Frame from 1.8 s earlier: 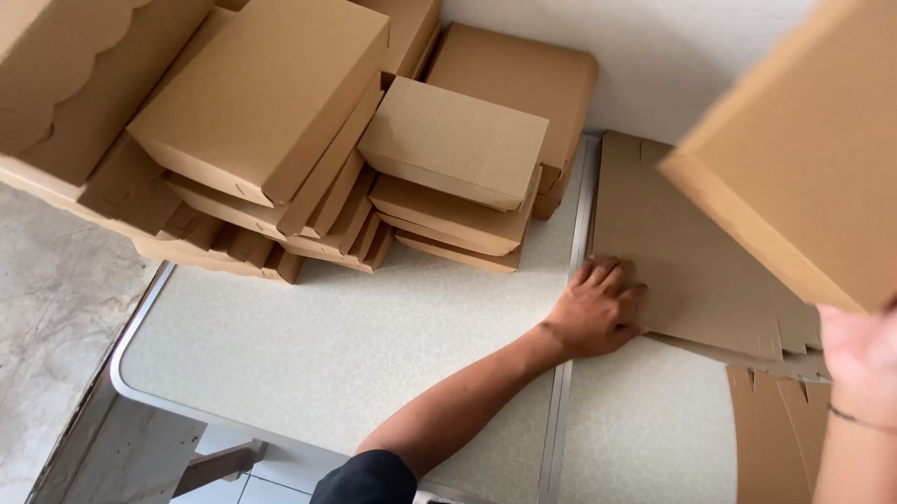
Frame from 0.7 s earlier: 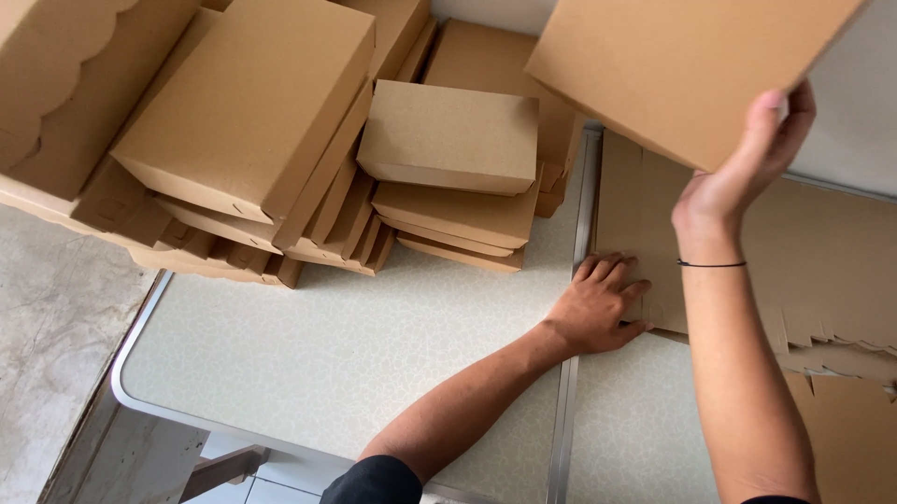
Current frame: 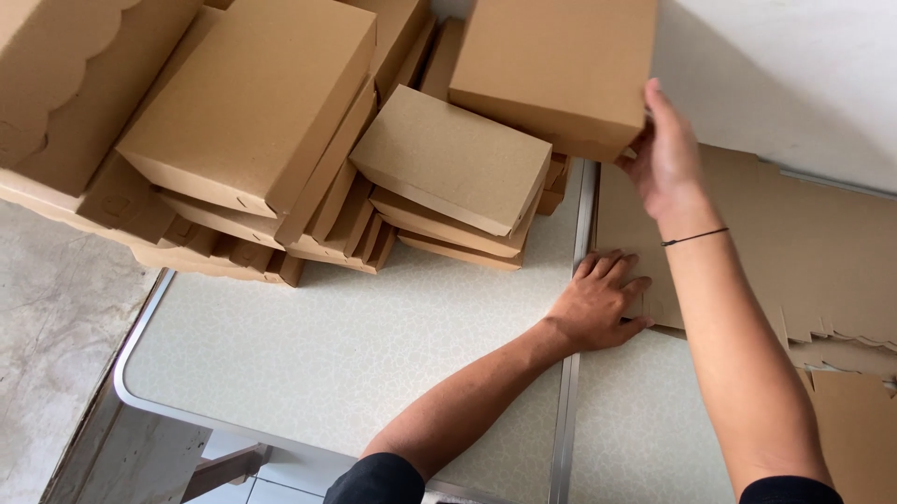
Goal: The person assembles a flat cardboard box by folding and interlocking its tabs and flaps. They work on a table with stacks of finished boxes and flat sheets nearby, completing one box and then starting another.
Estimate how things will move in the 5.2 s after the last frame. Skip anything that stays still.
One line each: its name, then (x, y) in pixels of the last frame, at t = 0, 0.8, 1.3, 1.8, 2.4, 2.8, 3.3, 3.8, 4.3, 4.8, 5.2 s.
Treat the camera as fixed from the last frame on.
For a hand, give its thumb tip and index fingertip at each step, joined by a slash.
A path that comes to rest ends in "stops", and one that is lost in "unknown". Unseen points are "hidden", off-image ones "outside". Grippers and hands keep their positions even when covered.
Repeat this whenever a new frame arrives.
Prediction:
large brown assembled cardboard box: (554, 63) (504, 50) (504, 67) (504, 67) (504, 67) (504, 67) (504, 67) (504, 67) hidden hidden hidden
small pale cardboard box: (451, 158) (451, 158) (451, 158) (449, 155) (470, 173) stops
flat scalloped cardboard box blank: (792, 259) (792, 259) (792, 259) (792, 259) (792, 259) outside outside outside outside outside (863, 341)
left hand: (648, 322)/(644, 281) (638, 324)/(632, 296) (642, 322)/(629, 292) (638, 305)/(634, 302) (645, 323)/(650, 285) (665, 303)/(647, 282) (701, 281)/(669, 280) (648, 361)/(642, 346) (576, 351)/(588, 350) (586, 346)/(589, 321) (574, 332)/(597, 314)
right hand: (650, 81)/(621, 84) (609, 87)/(562, 106) (636, 89)/(624, 106) (482, 223)/(463, 181) (627, 340)/(653, 310) outside/(821, 475) outside/(785, 463) (705, 360)/(696, 340) (707, 423)/(692, 402) (606, 361)/(603, 325) (609, 352)/(618, 297)

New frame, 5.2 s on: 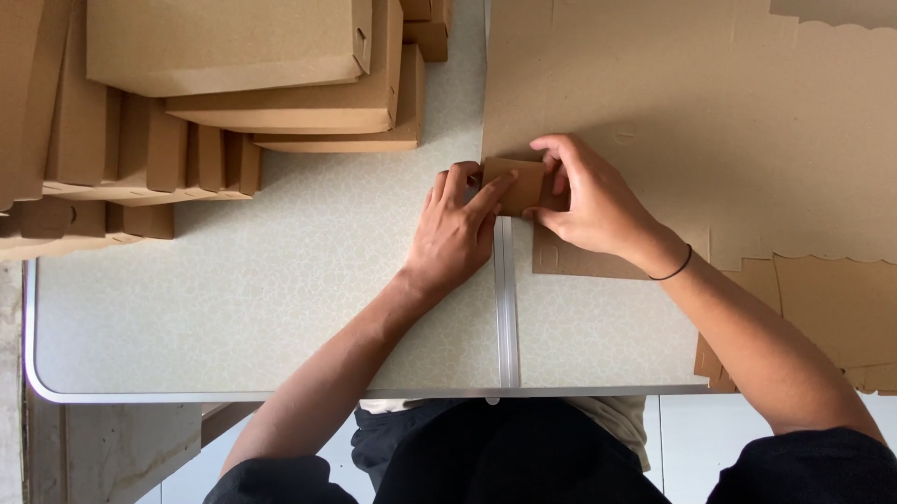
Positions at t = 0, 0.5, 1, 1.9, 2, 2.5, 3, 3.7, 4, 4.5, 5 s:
flat scalloped cardboard box blank: (729, 133) (719, 124) (706, 121) (703, 111) (701, 107) (682, 107) (688, 113) (708, 115) (691, 117) (756, 141) (805, 170)
left hand: (491, 205)/(510, 177) (494, 200)/(505, 174) (481, 209)/(501, 167) (495, 201)/(477, 155) (494, 200)/(476, 154) (492, 193)/(478, 156) (487, 195)/(478, 163) (473, 208)/(512, 154) (468, 212)/(511, 153) (502, 220)/(519, 158) (502, 213)/(508, 197)
right hand: (537, 216)/(536, 147) (531, 212)/(530, 170) (524, 213)/(524, 169) (517, 206)/(506, 162) (533, 188)/(532, 144) (533, 172)/(527, 145) (526, 172)/(529, 146) (526, 190)/(527, 138) (527, 206)/(521, 138) (613, 251)/(584, 155) (592, 287)/(587, 228)

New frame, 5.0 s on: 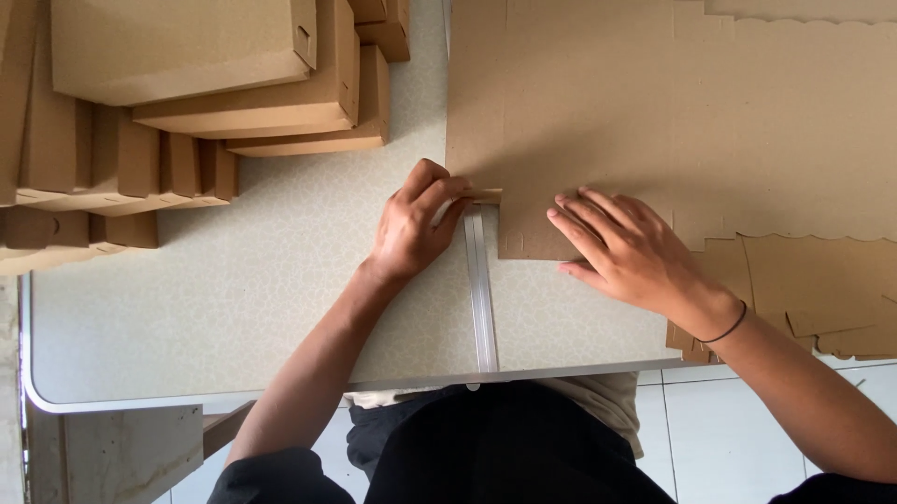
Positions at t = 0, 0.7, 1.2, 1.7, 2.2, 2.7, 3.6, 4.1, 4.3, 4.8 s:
flat scalloped cardboard box blank: (694, 119) (677, 125) (685, 117) (682, 119) (673, 117) (670, 116) (673, 97) (666, 90) stops
left hand: (468, 202)/(470, 185) (531, 250)/(547, 208) (534, 197)/(569, 138) (579, 228)/(572, 151) (563, 193)/(557, 136) (560, 190)/(561, 134) (576, 190)/(566, 152) (527, 174)/(541, 173) (586, 202)/(594, 190) (603, 228)/(609, 181)
right hand: (561, 268)/(549, 210) (564, 228)/(552, 216) (570, 198)/(585, 157) (575, 176)/(562, 129) (560, 165)/(555, 113) (557, 177)/(555, 118) (663, 262)/(695, 149) (668, 214)/(645, 188) (648, 196)/(643, 188) (652, 182)/(649, 184)

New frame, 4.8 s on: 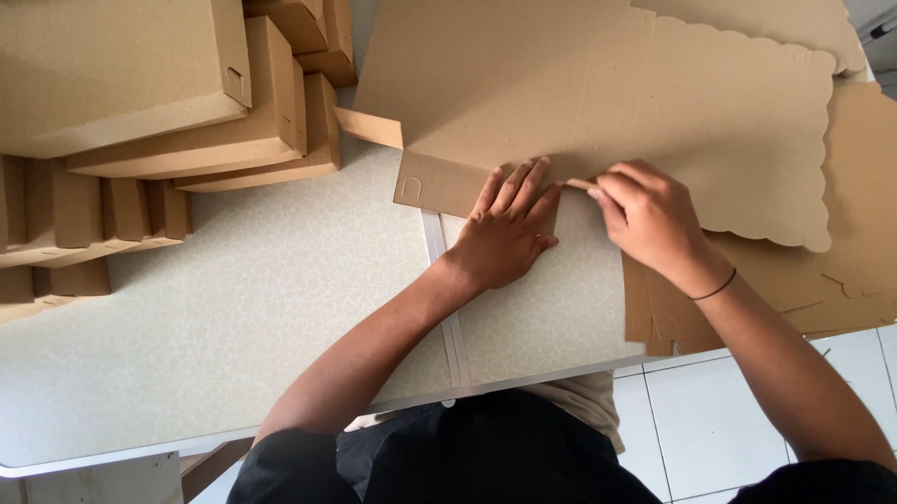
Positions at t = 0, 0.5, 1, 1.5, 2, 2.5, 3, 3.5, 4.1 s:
left hand: (558, 236)/(558, 191) (563, 245)/(576, 190) (575, 236)/(568, 172) (576, 193)/(575, 196) (559, 188)/(567, 198) (584, 178)/(581, 158) (586, 182)/(585, 138) (591, 187)/(585, 136) (582, 164)/(575, 164)
right hand: (598, 189)/(596, 190) (597, 180)/(594, 153) (613, 204)/(612, 200) (611, 212)/(616, 192) (619, 201)/(616, 191) (617, 189)/(623, 192) (609, 182)/(624, 167) (594, 194)/(621, 170) (659, 221)/(673, 184)

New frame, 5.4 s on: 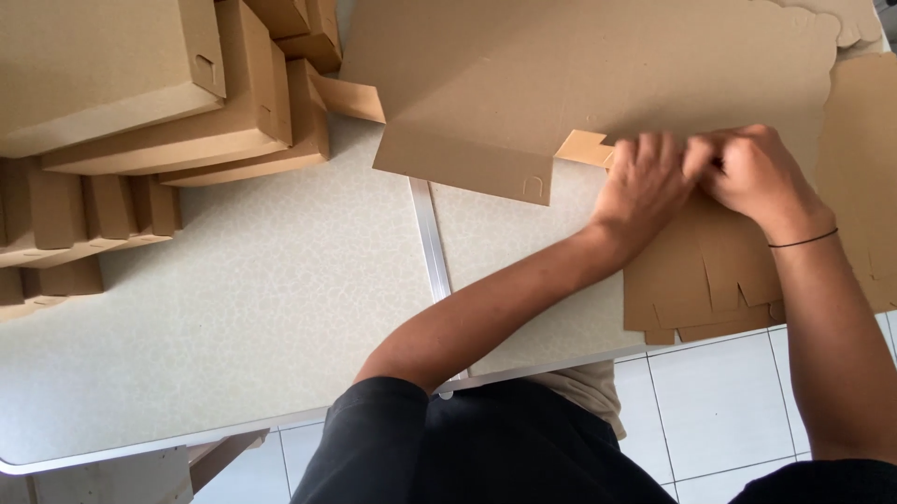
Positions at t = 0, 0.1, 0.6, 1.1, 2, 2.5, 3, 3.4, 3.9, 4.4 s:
flat scalloped cardboard box blank: (589, 77) (590, 77) (588, 67) (587, 62) (662, 88) (356, 153) (335, 130) (330, 149) (336, 156) (333, 138)
left hand: (658, 164)/(685, 145) (681, 181)/(699, 139) (686, 180)/(701, 119) (679, 165)/(685, 159) (558, 191)/(555, 196) (476, 291)/(498, 246) (489, 196)/(498, 201) (498, 191)/(502, 190) (492, 184)/(490, 182) (503, 184)/(472, 142)
right hand: (711, 160)/(700, 180) (711, 154)/(713, 169) (724, 144)/(738, 142) (722, 151)/(755, 168) (756, 187)/(770, 205) (533, 196)/(573, 192) (537, 187)/(555, 174) (548, 182)/(562, 180) (567, 189)/(578, 169) (565, 194)/(586, 167)

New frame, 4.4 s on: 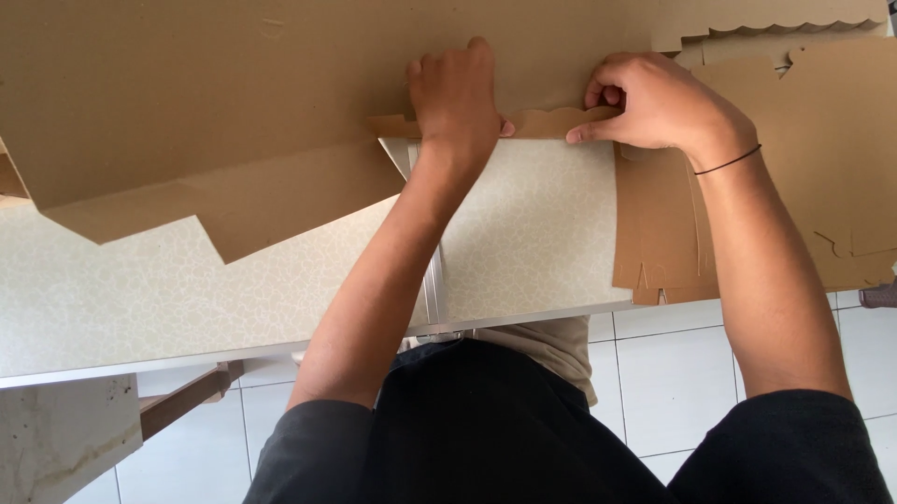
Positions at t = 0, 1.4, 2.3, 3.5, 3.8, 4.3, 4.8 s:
flat scalloped cardboard box blank: (329, 59) (345, 32) (346, 27) (631, 99) (594, 61) (576, 54) (602, 40)
left hand: (505, 134)/(478, 84) (570, 127)/(567, 138) (581, 150)/(621, 156) (327, 112)/(404, 66) (416, 229)/(415, 169) (395, 188)/(421, 196) (367, 154)/(371, 150)
right hand: (571, 144)/(595, 118) (635, 142)/(641, 137) (666, 90)/(678, 92) (561, 336)/(548, 254) (457, 195)/(458, 189) (516, 222)/(514, 243) (402, 163)/(403, 150)

